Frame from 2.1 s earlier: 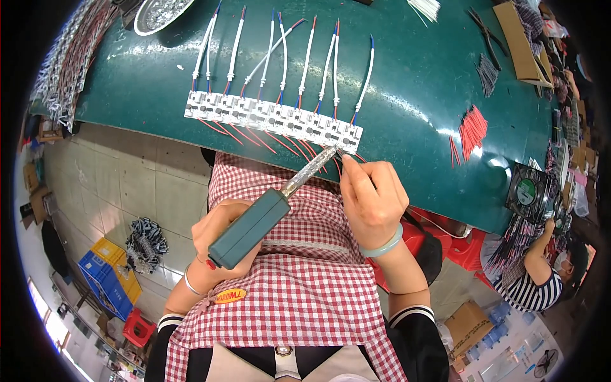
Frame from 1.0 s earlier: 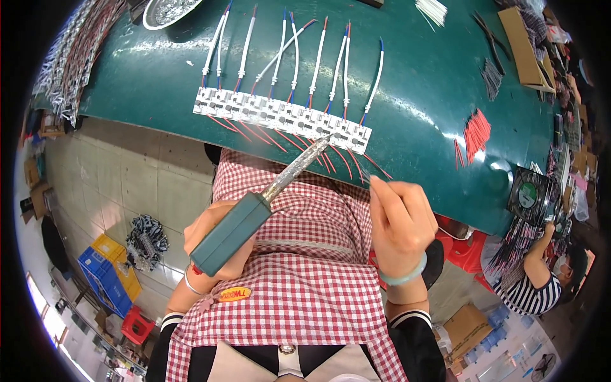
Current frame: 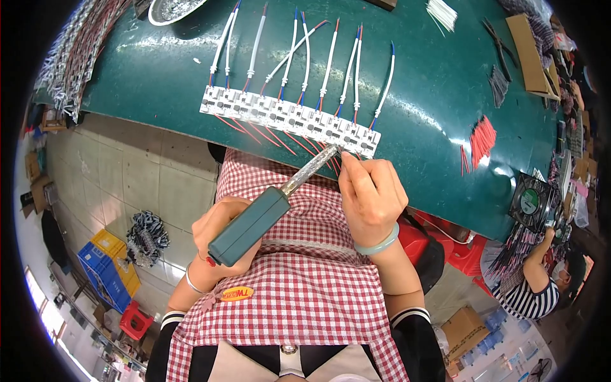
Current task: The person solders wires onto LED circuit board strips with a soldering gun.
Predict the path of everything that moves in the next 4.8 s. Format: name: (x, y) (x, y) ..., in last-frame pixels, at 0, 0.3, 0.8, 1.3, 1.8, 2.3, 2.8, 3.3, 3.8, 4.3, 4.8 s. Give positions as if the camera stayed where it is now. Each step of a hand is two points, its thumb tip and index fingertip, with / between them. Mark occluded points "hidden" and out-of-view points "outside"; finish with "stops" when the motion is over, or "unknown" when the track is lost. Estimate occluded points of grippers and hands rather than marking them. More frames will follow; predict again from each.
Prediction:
dark green soldering gun: (260, 216) (257, 211) (240, 212) (233, 211) (244, 210) (241, 210) (245, 208) (225, 215) (219, 207) (233, 205) (225, 213)
bunch of thin grey wires: (341, 152) (341, 150) (340, 150) (334, 159) (326, 144) (325, 145) (325, 145) (324, 144) (319, 158) (311, 139) (311, 140)
left hand: (254, 227)/(253, 212) (252, 222)/(248, 208) (241, 226)/(241, 209) (234, 224)/(233, 206) (242, 219)/(237, 203) (239, 218)/(236, 203) (238, 218)/(235, 205) (228, 228)/(226, 211) (223, 222)/(221, 206) (230, 215)/(225, 200) (227, 220)/(220, 204)
right hand: (347, 166)/(347, 154) (345, 167)/(347, 153) (346, 167)/(347, 154) (344, 174)/(345, 161) (332, 161)/(332, 146) (333, 163)/(330, 147) (334, 161)/(330, 149) (334, 163)/(330, 147) (332, 174)/(329, 161) (321, 154)/(315, 144) (320, 154)/(315, 143)

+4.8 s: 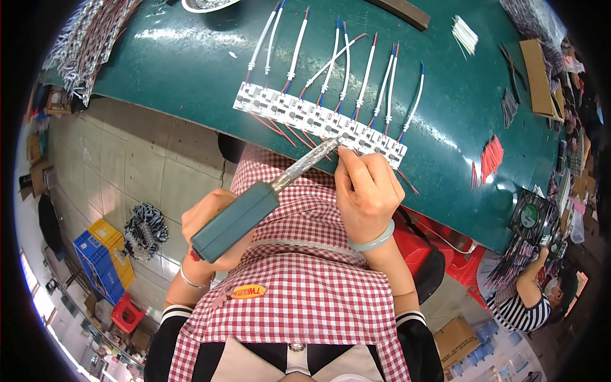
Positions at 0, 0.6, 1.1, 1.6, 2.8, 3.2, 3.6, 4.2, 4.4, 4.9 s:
dark green soldering gun: (248, 211) (229, 203) (242, 202) (249, 200) (228, 203) (238, 199) (225, 205) (216, 201) (219, 200) (228, 196)
bunch of thin grey wires: (339, 146) (341, 169) (325, 141) (326, 140) (315, 137) (313, 134) (313, 135) (300, 135) (298, 129) (298, 128)
left hand: (249, 218)/(244, 202) (235, 218)/(233, 201) (242, 214)/(236, 198) (241, 220)/(235, 202) (230, 215)/(224, 198) (231, 216)/(226, 198) (227, 218)/(224, 205) (220, 214)/(216, 199) stops
right hand: (345, 160)/(344, 149) (352, 183)/(350, 171) (333, 157)/(332, 143) (334, 155)/(330, 143) (322, 153)/(319, 139) (321, 150)/(319, 136) (323, 150)/(318, 138) (315, 152)/(306, 141) (310, 144)/(301, 132) (311, 143)/(302, 132)

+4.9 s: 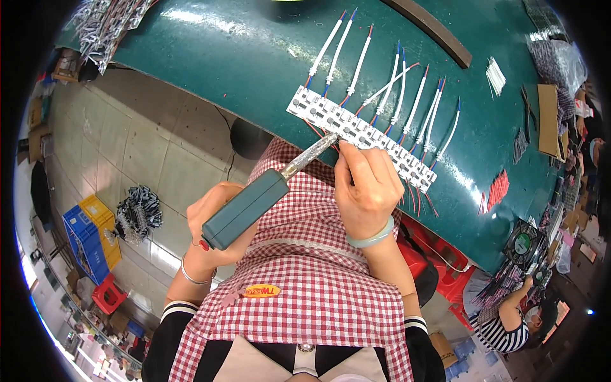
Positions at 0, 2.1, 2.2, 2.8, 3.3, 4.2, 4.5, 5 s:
dark green soldering gun: (258, 198) (250, 215) (250, 215) (231, 216) (228, 214) (237, 213) (223, 217) (231, 212)
bunch of thin grey wires: (339, 140) (330, 153) (330, 153) (336, 164) (311, 148) stops
left hand: (249, 212)/(248, 197) (246, 225)/(241, 211) (246, 225)/(240, 211) (234, 228)/(231, 213) (232, 226)/(228, 214) (234, 226)/(229, 213) (231, 227)/(227, 215) (235, 222)/(231, 212)
right hand: (348, 156)/(345, 145) (337, 165)/(335, 155) (338, 165)/(335, 155) (346, 174)/(342, 165) (320, 162)/(316, 150) (318, 156)/(316, 151) stops

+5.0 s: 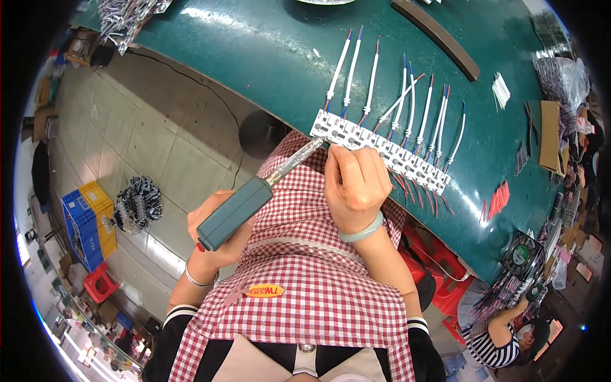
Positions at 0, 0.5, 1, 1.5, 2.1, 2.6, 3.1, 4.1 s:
dark green soldering gun: (245, 203) (227, 193) (258, 112) (245, 85) (230, 132) (245, 160) (312, 205) (354, 235)
small bunch of short white wires: hidden hidden hidden hidden (496, 88) (491, 148) (436, 195) (422, 196)
left hand: (248, 214)/(246, 203) (248, 213)/(243, 196) (289, 142)/(275, 106) (278, 116)/(263, 82) (269, 160)/(251, 122) (286, 190)/(273, 153) (322, 235)/(324, 211) (345, 239)/(348, 230)
right hand: (336, 153)/(336, 151) (338, 150)/(338, 147) (425, 177)/(434, 174) (512, 141)/(517, 136) (497, 96)/(496, 97) (500, 156)/(500, 155) (442, 207)/(448, 198) (428, 212)/(432, 200)

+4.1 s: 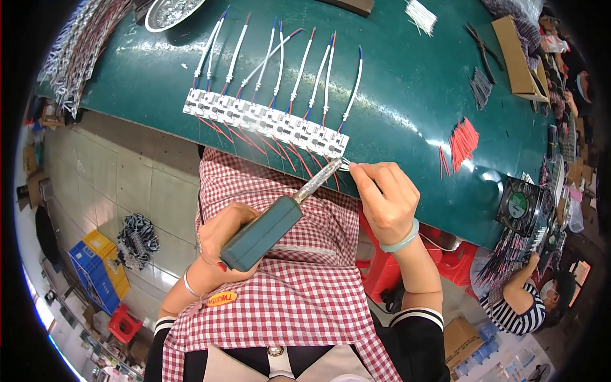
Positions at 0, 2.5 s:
dark green soldering gun: (270, 224) (256, 224)
small bunch of short white wires: (346, 165) (332, 158)
right hand: (363, 182)/(356, 166) (352, 169)/(342, 157)

